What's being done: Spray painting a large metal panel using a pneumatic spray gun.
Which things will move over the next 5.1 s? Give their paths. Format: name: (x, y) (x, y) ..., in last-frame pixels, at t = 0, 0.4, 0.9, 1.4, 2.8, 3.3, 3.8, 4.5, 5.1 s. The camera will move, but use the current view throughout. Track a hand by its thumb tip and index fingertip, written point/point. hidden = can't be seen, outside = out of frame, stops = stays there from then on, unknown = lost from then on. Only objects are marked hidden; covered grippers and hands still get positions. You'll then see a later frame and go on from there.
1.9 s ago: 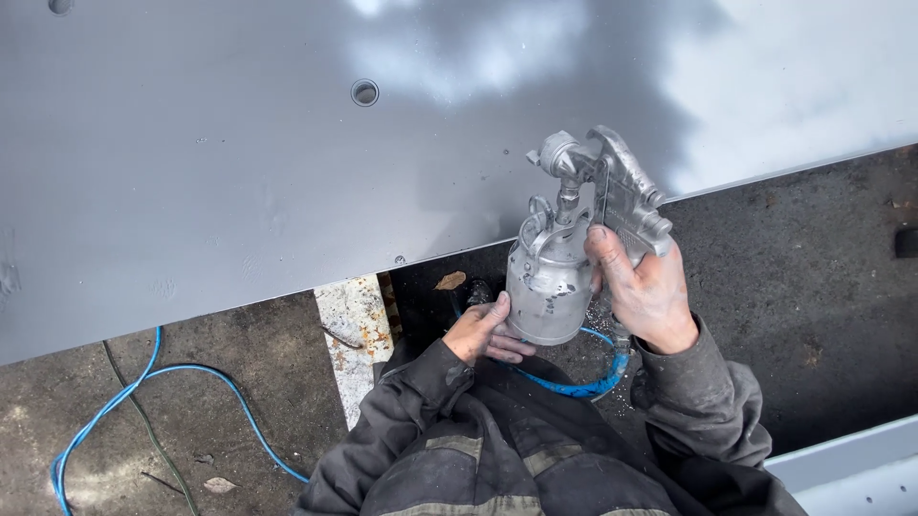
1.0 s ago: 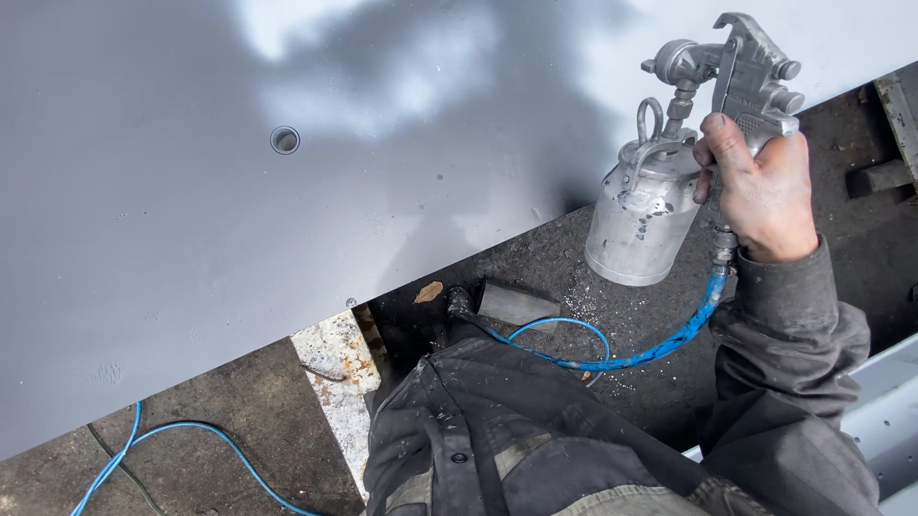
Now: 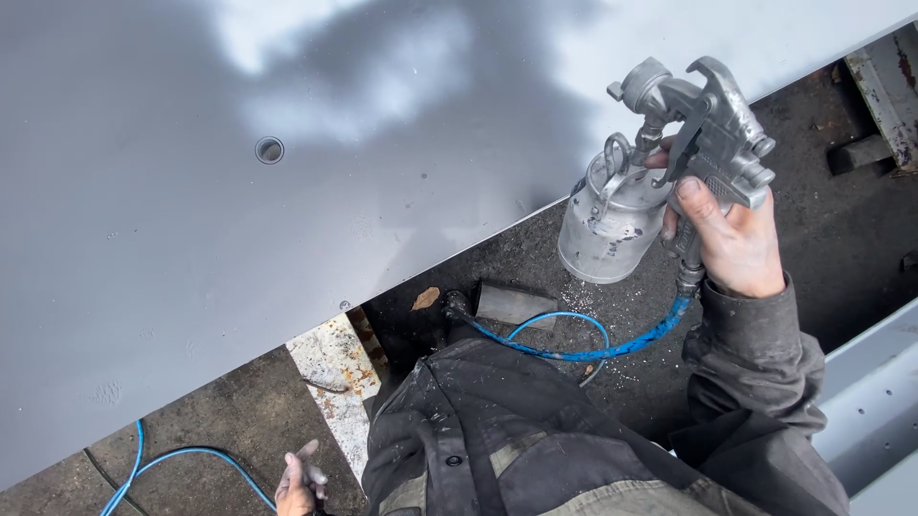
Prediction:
silver pneumatic spray gun with paint cup: (660, 165) (615, 260) (616, 305) (609, 323) (613, 323) (658, 210) (630, 186) (505, 198) (542, 192)
right hand: (680, 180)/(677, 139) (657, 283)/(631, 281) (642, 356)/(641, 342) (665, 362)/(631, 345) (652, 380)/(635, 302) (698, 208)/(682, 201) (662, 169)/(648, 177) (509, 174)/(508, 203) (559, 170)/(553, 203)

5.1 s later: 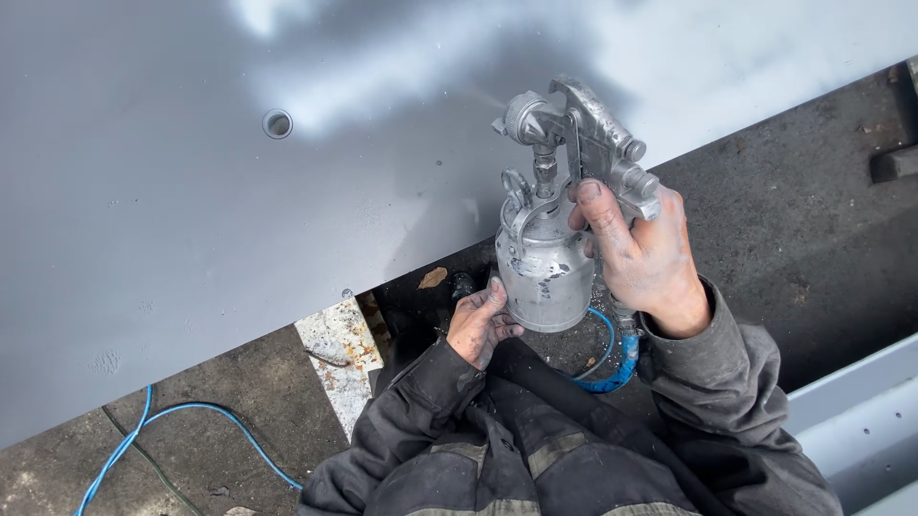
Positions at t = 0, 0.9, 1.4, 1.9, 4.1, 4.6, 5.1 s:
silver pneumatic spray gun with paint cup: (559, 201) (760, 189) (709, 174) (644, 206) (776, 143) (723, 124) (614, 143)
left hand: (497, 280)/(510, 298) (374, 365)/(397, 347) unknown
right hand: (586, 181)/(575, 216) (815, 170)/(790, 183) (758, 142)/(728, 162) (681, 180)/(665, 195) (855, 70)/(819, 103) (772, 57)/(745, 94) (628, 99)/(627, 127)

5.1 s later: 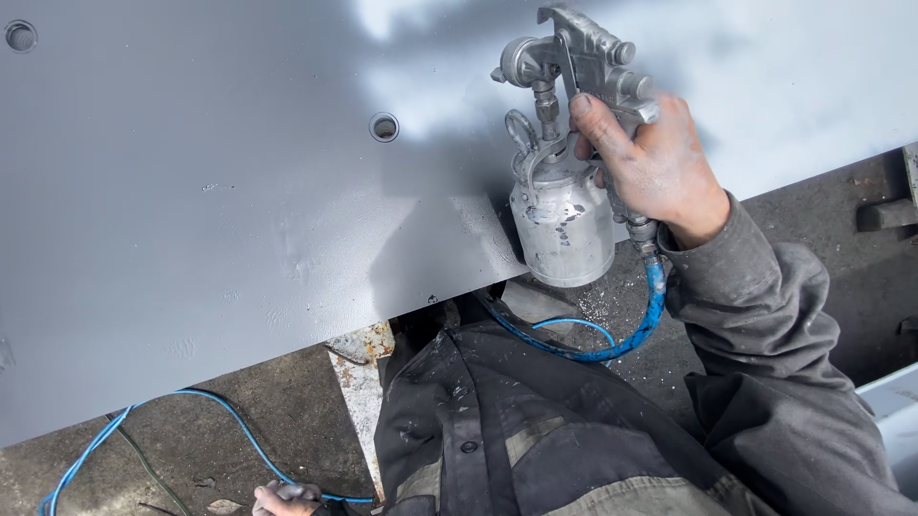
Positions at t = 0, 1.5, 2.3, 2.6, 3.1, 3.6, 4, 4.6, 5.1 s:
silver pneumatic spray gun with paint cup: (569, 143) (594, 308) stops
right hand: (582, 103)/(583, 131) (649, 356)/(642, 363) (642, 360)/(619, 308) (661, 360)/(633, 310) (659, 362)/(640, 329) (650, 355)/(638, 334) (646, 376)/(638, 308) (645, 356)/(625, 315) (653, 368)/(639, 345)

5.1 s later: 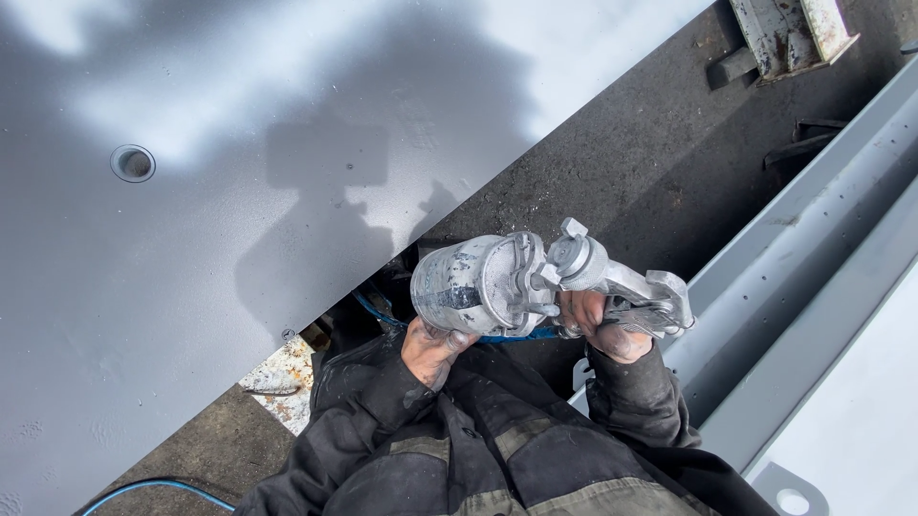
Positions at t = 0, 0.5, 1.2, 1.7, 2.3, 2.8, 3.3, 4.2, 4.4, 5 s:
right hand: (621, 342)/(598, 316) (611, 339)/(601, 329) (609, 343)/(592, 318) (619, 355)/(593, 314) (608, 333)/(597, 294) (609, 340)/(599, 321) (629, 359)/(590, 313) (590, 344)/(587, 334) (602, 347)/(579, 319) (604, 381)/(566, 332)

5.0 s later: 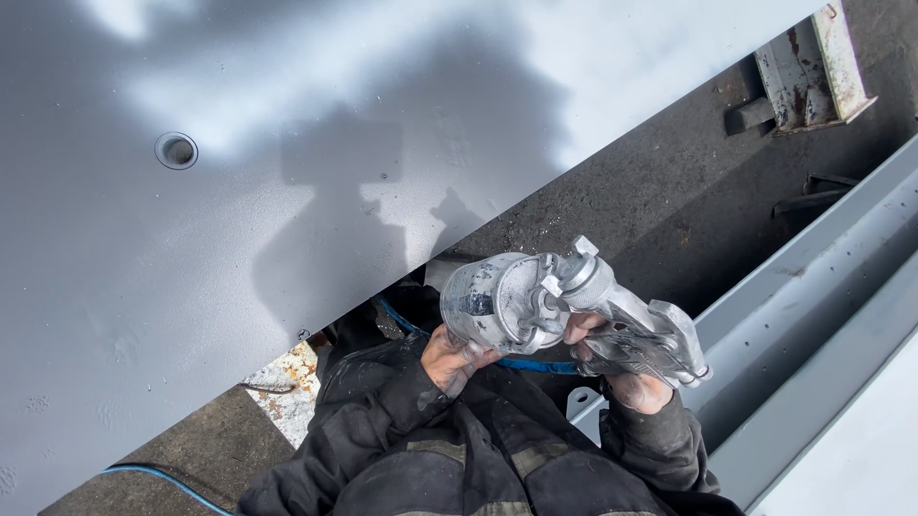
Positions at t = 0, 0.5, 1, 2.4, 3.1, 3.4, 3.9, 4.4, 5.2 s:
silver pneumatic spray gun with paint cup: (562, 305) (582, 287) (580, 303) (547, 294) (543, 287) (543, 290) (564, 310) (565, 306) (552, 293)
left hand: (481, 343)/(482, 317) (501, 334)/(509, 306) (500, 338)/(521, 303) (474, 326)/(468, 293) (471, 322)/(467, 292) (476, 318)/(475, 293) (488, 335)/(483, 307) (491, 327)/(491, 304) (470, 347)/(455, 324)
right hand: (623, 392)/(587, 341) (638, 343)/(623, 333) (665, 427)/(632, 279) (603, 353)/(600, 335) (614, 375)/(571, 315) (608, 412)/(577, 318) (598, 411)/(607, 325) (651, 394)/(588, 326) (658, 405)/(574, 346)

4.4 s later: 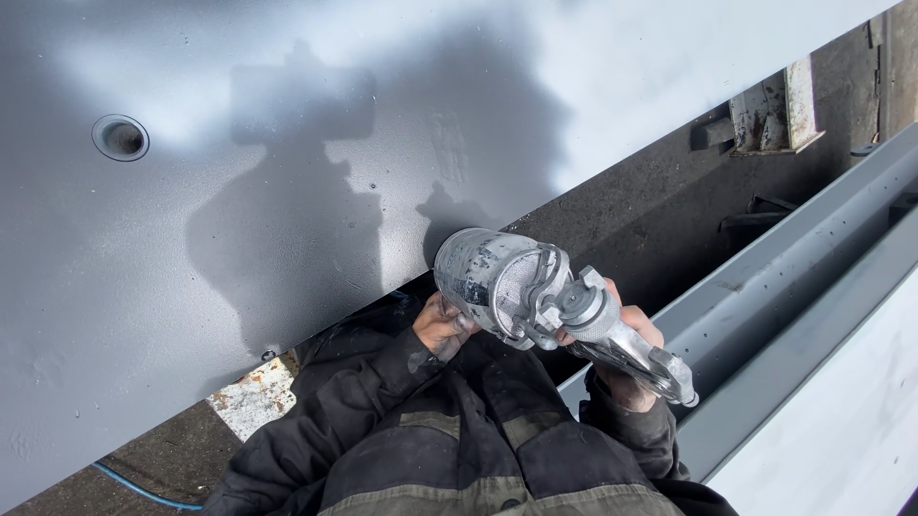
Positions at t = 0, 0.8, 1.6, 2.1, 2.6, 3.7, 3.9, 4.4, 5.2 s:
silver pneumatic spray gun with paint cup: (551, 302) (559, 287) (550, 292) (550, 295) (549, 298) (530, 296) (533, 296) (538, 294) (539, 291)
left hand: (466, 319)/(468, 295) (463, 335)/(449, 311) (549, 339)/(553, 303) (554, 346)/(559, 305) (546, 342)/(544, 308) (234, 483)/(202, 491) (254, 468)/(231, 460) (256, 420)/(259, 422) (487, 312)/(453, 244)
right hand: (651, 391)/(592, 323) (659, 403)/(574, 341) (625, 399)/(558, 326) (620, 396)/(569, 328) (620, 392)/(566, 319) (609, 378)/(535, 321) (625, 386)/(548, 328) (614, 373)/(582, 362) (574, 334)/(555, 336)

